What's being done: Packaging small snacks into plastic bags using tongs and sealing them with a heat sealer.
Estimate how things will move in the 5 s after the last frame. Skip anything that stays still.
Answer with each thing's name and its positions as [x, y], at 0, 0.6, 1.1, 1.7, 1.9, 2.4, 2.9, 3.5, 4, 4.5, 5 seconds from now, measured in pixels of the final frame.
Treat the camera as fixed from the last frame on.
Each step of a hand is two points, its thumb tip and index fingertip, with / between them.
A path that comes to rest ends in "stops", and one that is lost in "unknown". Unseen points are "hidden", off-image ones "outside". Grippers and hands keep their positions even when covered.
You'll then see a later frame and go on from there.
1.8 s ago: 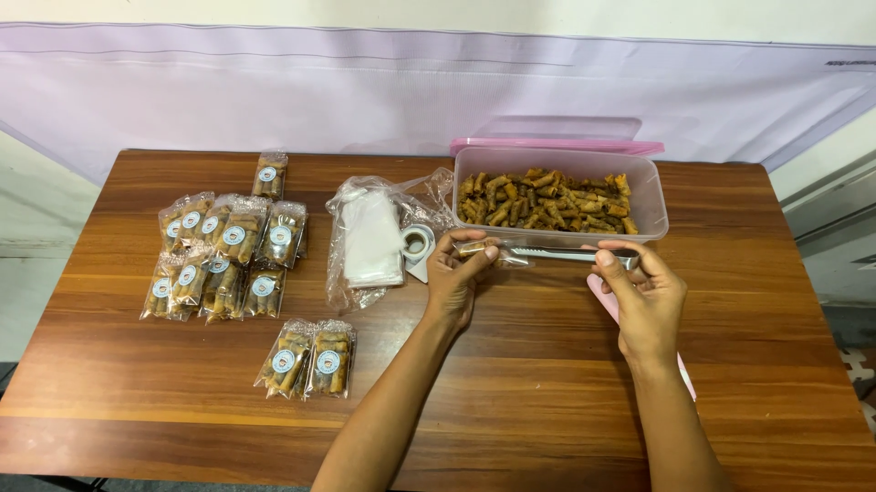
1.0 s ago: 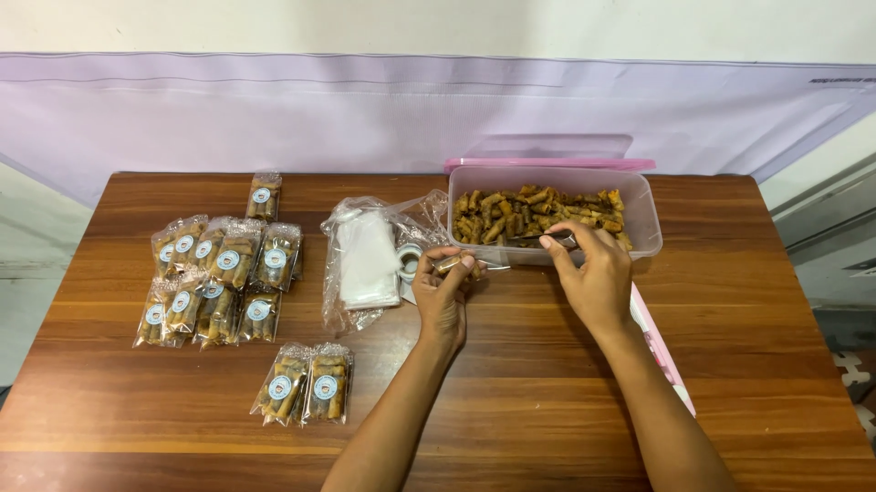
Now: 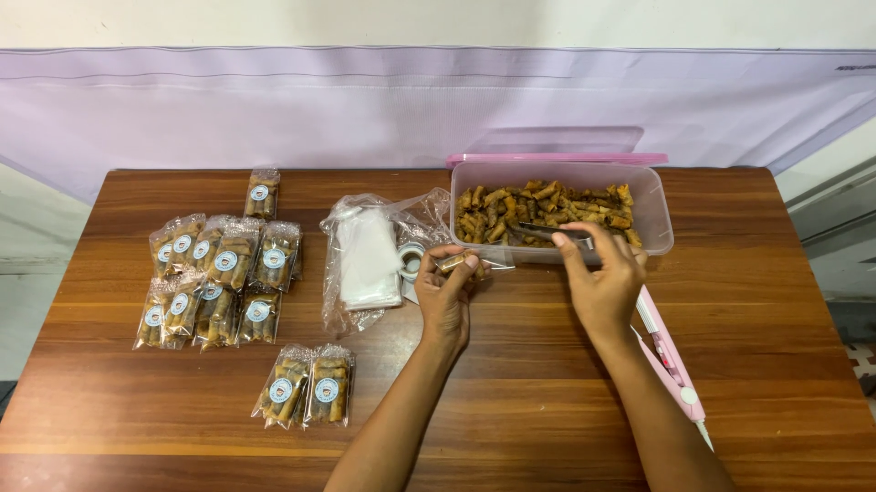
metal tongs: [554, 234] [580, 251] [575, 262] [573, 266] [572, 267] [575, 268] [584, 271] [600, 269] [588, 272] [571, 291] [564, 290]
small clear bag of snacks: [467, 264] [472, 259] [475, 263] [473, 264] [472, 260] [480, 261] [487, 264] [486, 264] [483, 266] [498, 289] [485, 281]
left hand: [475, 258]/[457, 250] [469, 256]/[459, 249] [463, 253]/[461, 249] [463, 254]/[461, 247] [459, 254]/[457, 247] [464, 253]/[462, 245] [472, 257]/[472, 248] [473, 261]/[469, 250] [470, 262]/[468, 251] [522, 295]/[503, 260] [505, 279]/[477, 258]
right hand: [556, 237]/[567, 232] [610, 246]/[616, 242] [607, 262]/[616, 255] [596, 270]/[605, 264] [600, 267]/[606, 261] [602, 273]/[612, 265] [612, 273]/[623, 256] [629, 271]/[634, 269] [616, 273]/[621, 270] [586, 285]/[592, 275] [575, 286]/[582, 276]

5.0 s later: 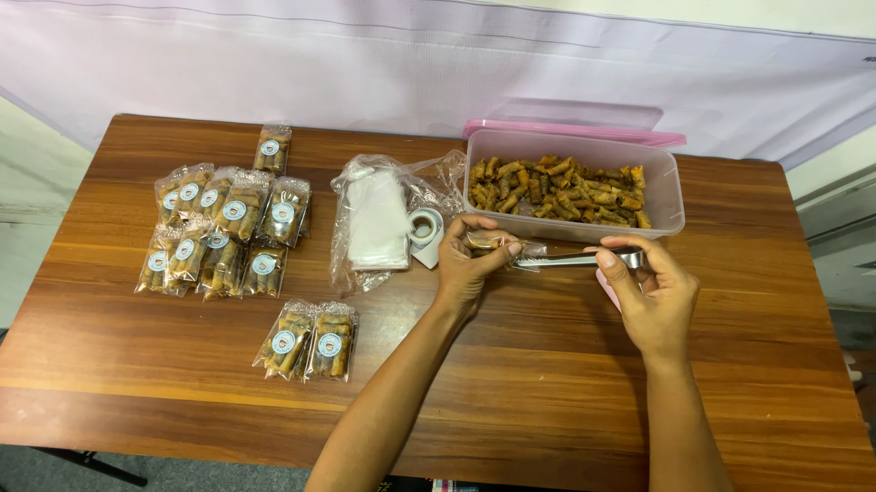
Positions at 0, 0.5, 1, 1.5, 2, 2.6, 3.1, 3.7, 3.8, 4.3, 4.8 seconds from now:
metal tongs: [578, 260] [583, 247] [584, 250] [575, 253] [614, 242] [605, 208] stops
small clear bag of snacks: [498, 247] [494, 242] [515, 256] [509, 258] [503, 245] [503, 246] [523, 264] [529, 271] [528, 270] [530, 280] [531, 280]
left hand: [519, 246]/[492, 224] [511, 235]/[478, 218] [534, 254]/[518, 224] [542, 267]/[525, 236] [535, 255]/[522, 238] [536, 250]/[525, 238] [535, 254]/[516, 242] [522, 242]/[523, 242] [523, 245]/[521, 242] [532, 248]/[530, 245] [538, 251]/[536, 249]
right hand: [591, 254]/[598, 245] [610, 242]/[615, 235] [602, 242]/[610, 234] [601, 246]/[610, 236] [653, 240]/[652, 231] [612, 225]/[623, 211] [537, 267]/[543, 248] [553, 257]/[551, 255] stops

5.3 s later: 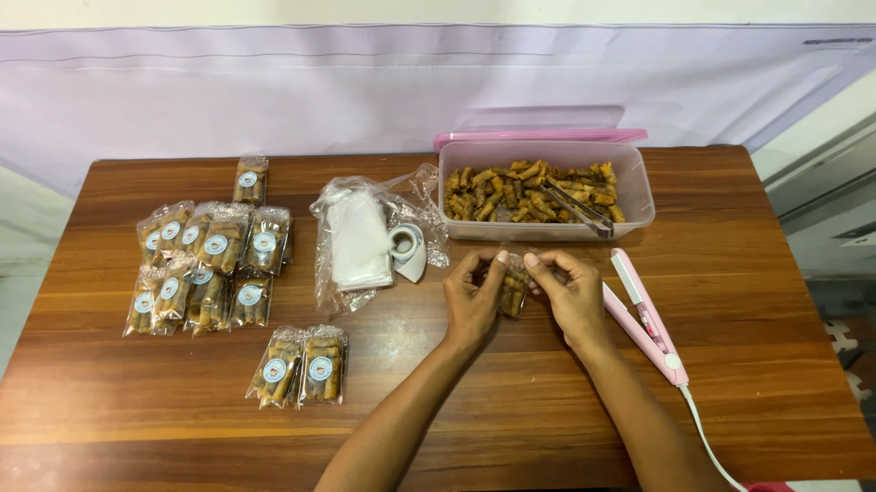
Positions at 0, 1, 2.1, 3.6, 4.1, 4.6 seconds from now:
small clear bag of snacks: [513, 287] [530, 295] [505, 279] [517, 283] [517, 283] [508, 279]
pink heat sealer: [643, 323] [631, 300] [556, 274] [565, 277] [566, 278] [577, 280]
left hand: [506, 255]/[509, 253] [529, 268]/[530, 264] [505, 246]/[505, 245] [508, 255]/[513, 251] [510, 255]/[515, 251] [499, 250]/[501, 246]
right hand: [528, 256]/[526, 262] [604, 314]/[647, 285] [532, 288]/[556, 265] [540, 287]/[557, 278] [541, 288]/[556, 277] [556, 301]/[582, 267]

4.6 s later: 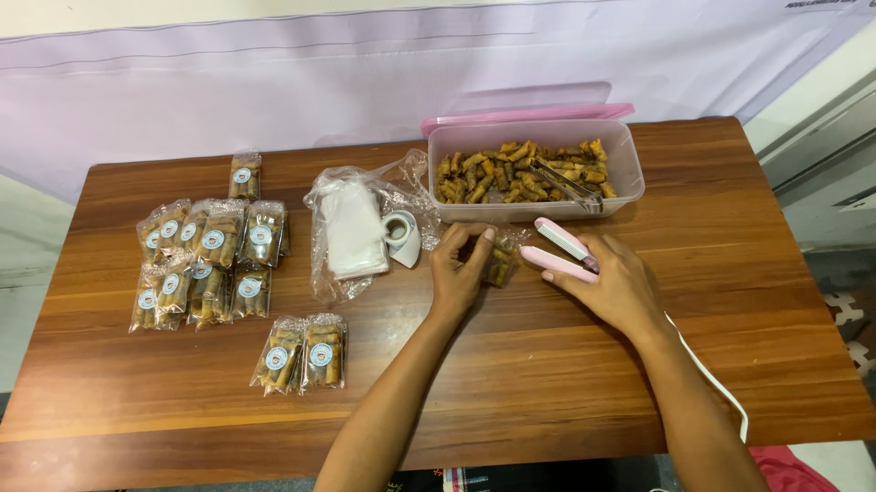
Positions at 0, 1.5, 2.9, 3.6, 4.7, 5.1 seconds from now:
small clear bag of snacks: [501, 260] [496, 243] [482, 238] [490, 246] [499, 247] [501, 252]
pink heat sealer: [568, 257] [608, 287] [555, 259] stops
left hand: [490, 232]/[493, 228] [508, 249]/[494, 223] [499, 242]/[485, 224] [512, 249]/[499, 228] [516, 249]/[503, 228] [521, 255]/[508, 232]
right hand: [548, 279]/[574, 244] [529, 239]/[526, 243] [546, 280]/[558, 250] [545, 275]/[556, 253] stops

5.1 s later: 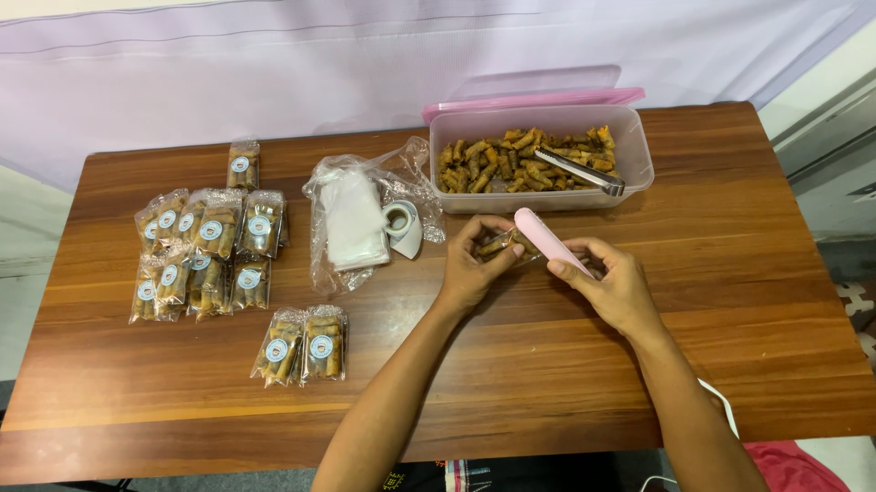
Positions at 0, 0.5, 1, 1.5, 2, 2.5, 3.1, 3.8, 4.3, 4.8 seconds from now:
small clear bag of snacks: [504, 243] [504, 244] [517, 244] [527, 259] [529, 263] [512, 262] [464, 304] stops
pink heat sealer: [557, 250] [558, 250] [589, 245] [625, 262] [626, 261] [639, 284] stops
roll of sticker labels: [398, 219] [398, 219] [398, 219] [398, 219] [398, 219] [398, 219] [398, 219] [398, 219] [413, 218] [438, 235]
left hand: [525, 246]/[512, 223] [526, 249]/[513, 224] [526, 247]/[517, 218] [535, 257]/[517, 236] [536, 262]/[520, 242] [513, 259]/[492, 234] [457, 315]/[447, 294] [443, 264]/[433, 261] [429, 234]/[410, 246] [434, 236]/[423, 243]
right hand: [553, 264]/[560, 244] [554, 265]/[562, 246] [577, 262]/[592, 236] [607, 277]/[649, 260] [606, 278]/[651, 255] [524, 272]/[545, 264] [472, 310]/[473, 292] [478, 278]/[477, 270] [438, 240]/[440, 225] [447, 252]/[452, 231]

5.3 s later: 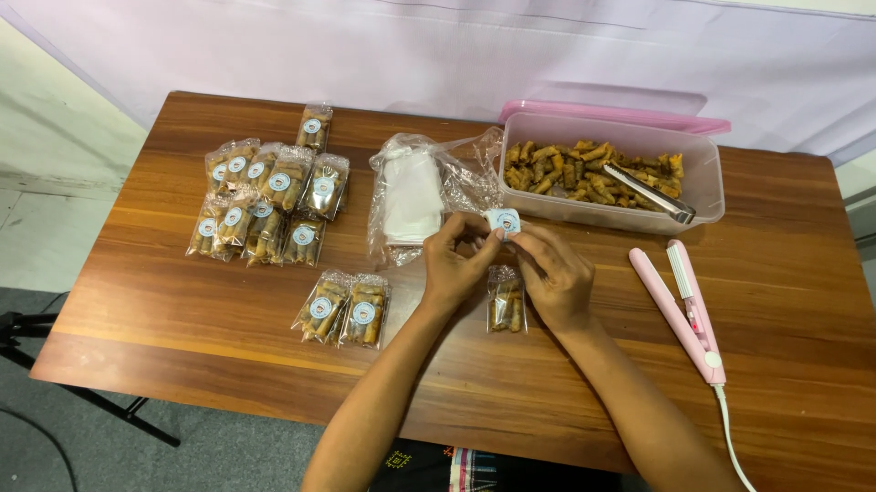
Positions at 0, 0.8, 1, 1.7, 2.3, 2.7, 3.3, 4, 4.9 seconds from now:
small clear bag of snacks: [506, 302] [506, 302] [506, 302] [506, 302] [506, 302] [507, 301] [510, 300] [513, 277] [513, 263]
roll of sticker labels: [501, 225] [460, 200] stops
round blue sticker: [508, 223] [509, 235] [512, 235] [514, 265] [508, 300] [508, 301] [510, 300] [514, 280] [513, 264]
left hand: [503, 232]/[491, 229] [474, 230]/[475, 220] [474, 226]/[476, 203] [486, 251]/[492, 244] [481, 278]/[486, 268] [496, 290]/[491, 275] [500, 303]/[495, 277] [503, 281]/[488, 242] [511, 261]/[509, 248]
right hand: [512, 243]/[509, 240] [515, 240]/[517, 238] [518, 238]/[520, 234] [522, 271]/[528, 242] [517, 299]/[518, 284] [517, 301]/[517, 288] [520, 299]/[533, 278] [522, 289]/[530, 260] [530, 253]/[530, 245]

